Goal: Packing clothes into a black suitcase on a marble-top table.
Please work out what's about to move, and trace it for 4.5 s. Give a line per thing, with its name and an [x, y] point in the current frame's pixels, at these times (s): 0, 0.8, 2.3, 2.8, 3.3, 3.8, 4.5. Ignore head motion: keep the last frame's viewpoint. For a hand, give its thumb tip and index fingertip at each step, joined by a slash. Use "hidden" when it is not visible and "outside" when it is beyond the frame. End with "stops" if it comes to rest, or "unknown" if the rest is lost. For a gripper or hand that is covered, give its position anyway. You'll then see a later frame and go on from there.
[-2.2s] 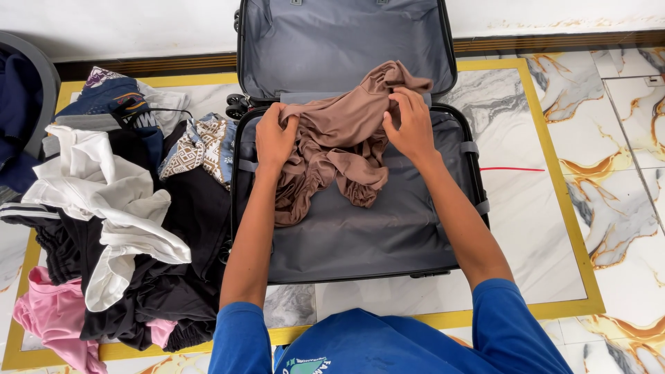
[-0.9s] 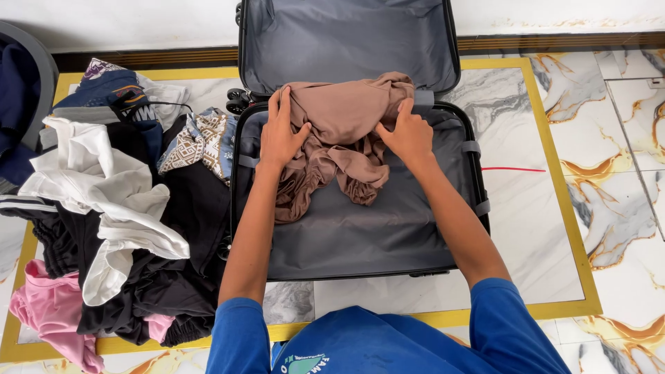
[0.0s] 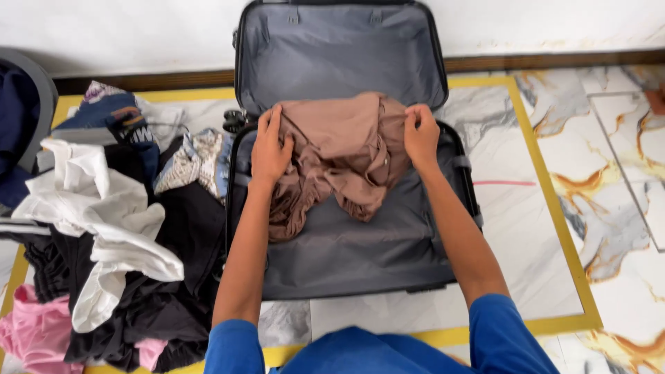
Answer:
left hand: [287, 135]/[277, 104] [290, 125]/[280, 125] [253, 118]/[249, 122] [268, 126]/[250, 112] [268, 127]/[253, 112] [254, 126]/[252, 117] [260, 120]/[249, 118]
right hand: [411, 112]/[409, 113] [396, 121]/[405, 109] [432, 115]/[433, 113] [392, 135]/[399, 145] [385, 126]/[387, 136] [445, 105]/[439, 114] [439, 111]/[452, 97]

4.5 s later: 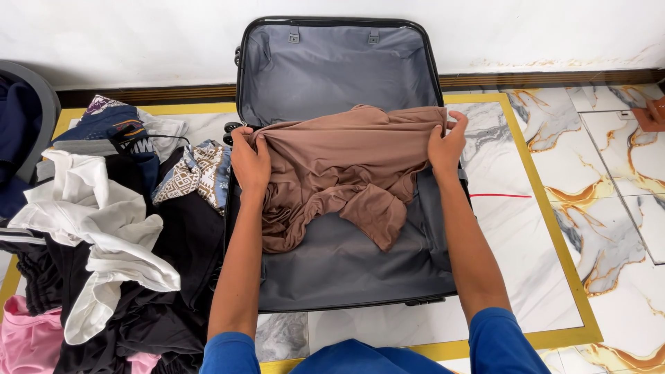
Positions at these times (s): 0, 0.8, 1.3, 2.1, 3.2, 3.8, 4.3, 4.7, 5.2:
left hand: [260, 134]/[249, 131] [258, 127]/[251, 135] [273, 163]/[274, 153] [272, 153]/[265, 150] [260, 127]/[255, 124] [275, 117]/[258, 96] [269, 142]/[246, 114] [247, 142]/[235, 131] [256, 139]/[242, 118]
right hand: [437, 126]/[450, 112] [420, 128]/[423, 126] [402, 141]/[403, 121] [430, 126]/[430, 118] [397, 136]/[400, 129] [409, 120]/[410, 114] [390, 140]/[389, 119] [372, 134]/[381, 116] [372, 145]/[381, 118]

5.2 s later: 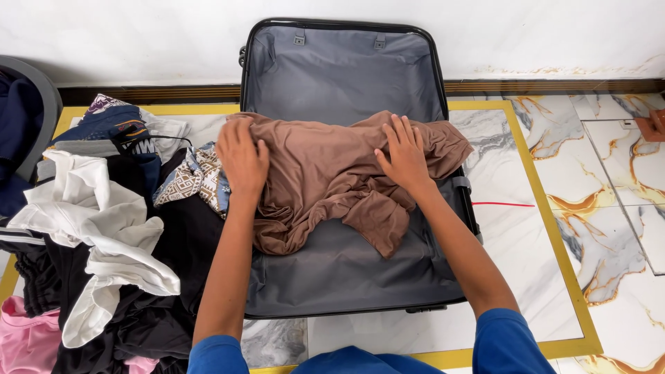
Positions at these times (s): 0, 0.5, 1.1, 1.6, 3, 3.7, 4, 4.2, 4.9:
brown shirt: [332, 175] [336, 178] [335, 186] [341, 202] [347, 200] [348, 199] [351, 200] [348, 198] [363, 194]
left hand: [261, 142]/[248, 121] [308, 235]/[301, 221] [293, 238]/[298, 229] [287, 278]/[287, 258] [375, 281]/[379, 270] [405, 305]/[417, 297] [396, 279]/[397, 276] [393, 278]/[405, 267] [421, 270]/[458, 262]
right hand: [377, 150]/[386, 124] [367, 227]/[380, 205] [394, 233]/[390, 227] [414, 256]/[414, 259] [455, 209]/[453, 206] [447, 243]/[449, 227] [459, 227]/[456, 229] [449, 234]/[463, 229] [481, 235]/[476, 231]

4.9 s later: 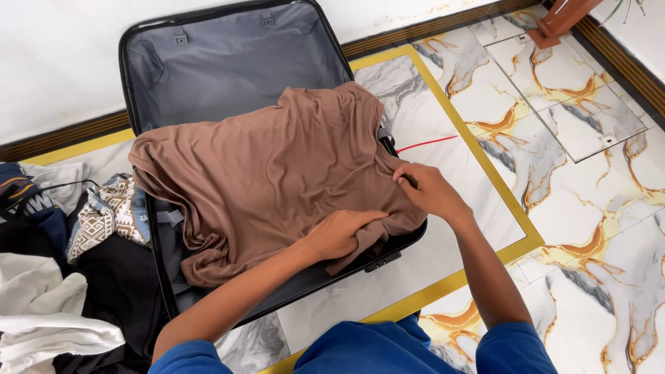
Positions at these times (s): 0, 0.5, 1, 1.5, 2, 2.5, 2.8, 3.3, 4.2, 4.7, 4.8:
brown shirt: [275, 179] [285, 187] [275, 192] [276, 196] [278, 187] [269, 197] [267, 204] [265, 206] [269, 204] [265, 208] [264, 209]
left hand: [355, 234]/[385, 214] [382, 251]/[397, 229] [344, 271]/[354, 248] [240, 275]/[221, 248] [211, 288]/[192, 249] [177, 291]/[153, 295] [145, 314]/[133, 328] [138, 344]/[126, 347] [150, 273]/[138, 273] [130, 289]/[131, 286] [138, 276]/[130, 290]
right hand: [401, 181]/[396, 178] [409, 190]/[422, 196] [347, 244]/[354, 226] [302, 274]/[310, 251] [266, 275]/[257, 263] [247, 298]/[255, 275] [252, 312]/[262, 294] [246, 325]/[226, 324] [231, 339]/[210, 335] [237, 354]/[216, 349] [238, 355]/[218, 349]

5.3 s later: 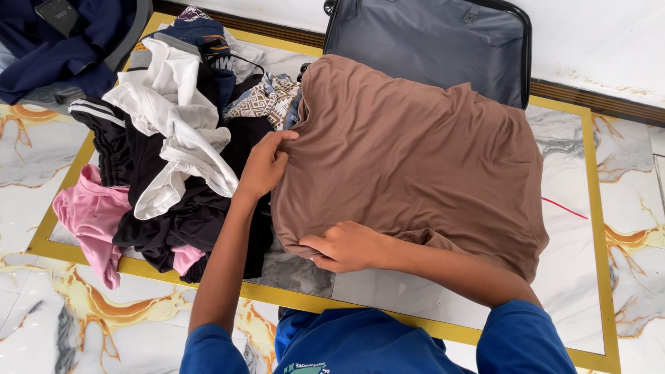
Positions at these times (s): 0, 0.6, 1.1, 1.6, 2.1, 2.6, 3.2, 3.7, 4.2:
left hand: [282, 155]/[295, 135] [287, 147]/[279, 123] [401, 234]/[400, 221] [396, 239]/[413, 222] [399, 247]/[405, 241] [407, 253]/[413, 251] [412, 246]/[414, 241] [403, 242]/[395, 229] [391, 232]/[378, 229]
right hand: [316, 259]/[304, 243] [324, 263]/[318, 240] [430, 251]/[433, 230] [454, 232]/[451, 232] [505, 264]/[493, 266] [464, 257]/[454, 257] [452, 256]/[450, 254] [463, 242]/[461, 241] [479, 275]/[478, 252]

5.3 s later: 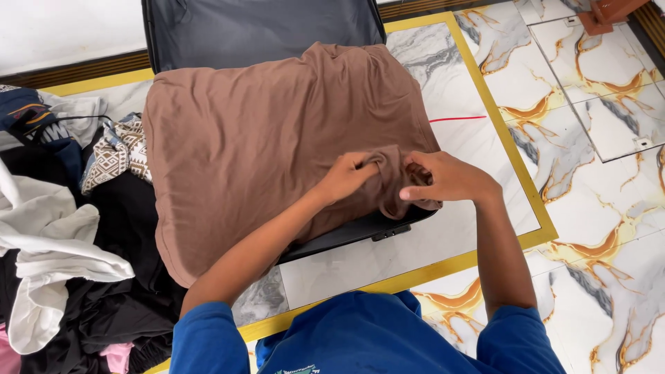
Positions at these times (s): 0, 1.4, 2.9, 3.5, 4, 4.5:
left hand: [377, 166]/[380, 167] [367, 140]/[356, 138] [381, 122]/[371, 115] [375, 129]/[376, 115] [376, 111]/[378, 106] [417, 167]/[424, 151]
right hand: [402, 196]/[409, 174] [416, 166]/[423, 161] [428, 165]/[405, 146] [415, 174]/[422, 146] [430, 156]/[441, 151] [431, 154]/[437, 151]

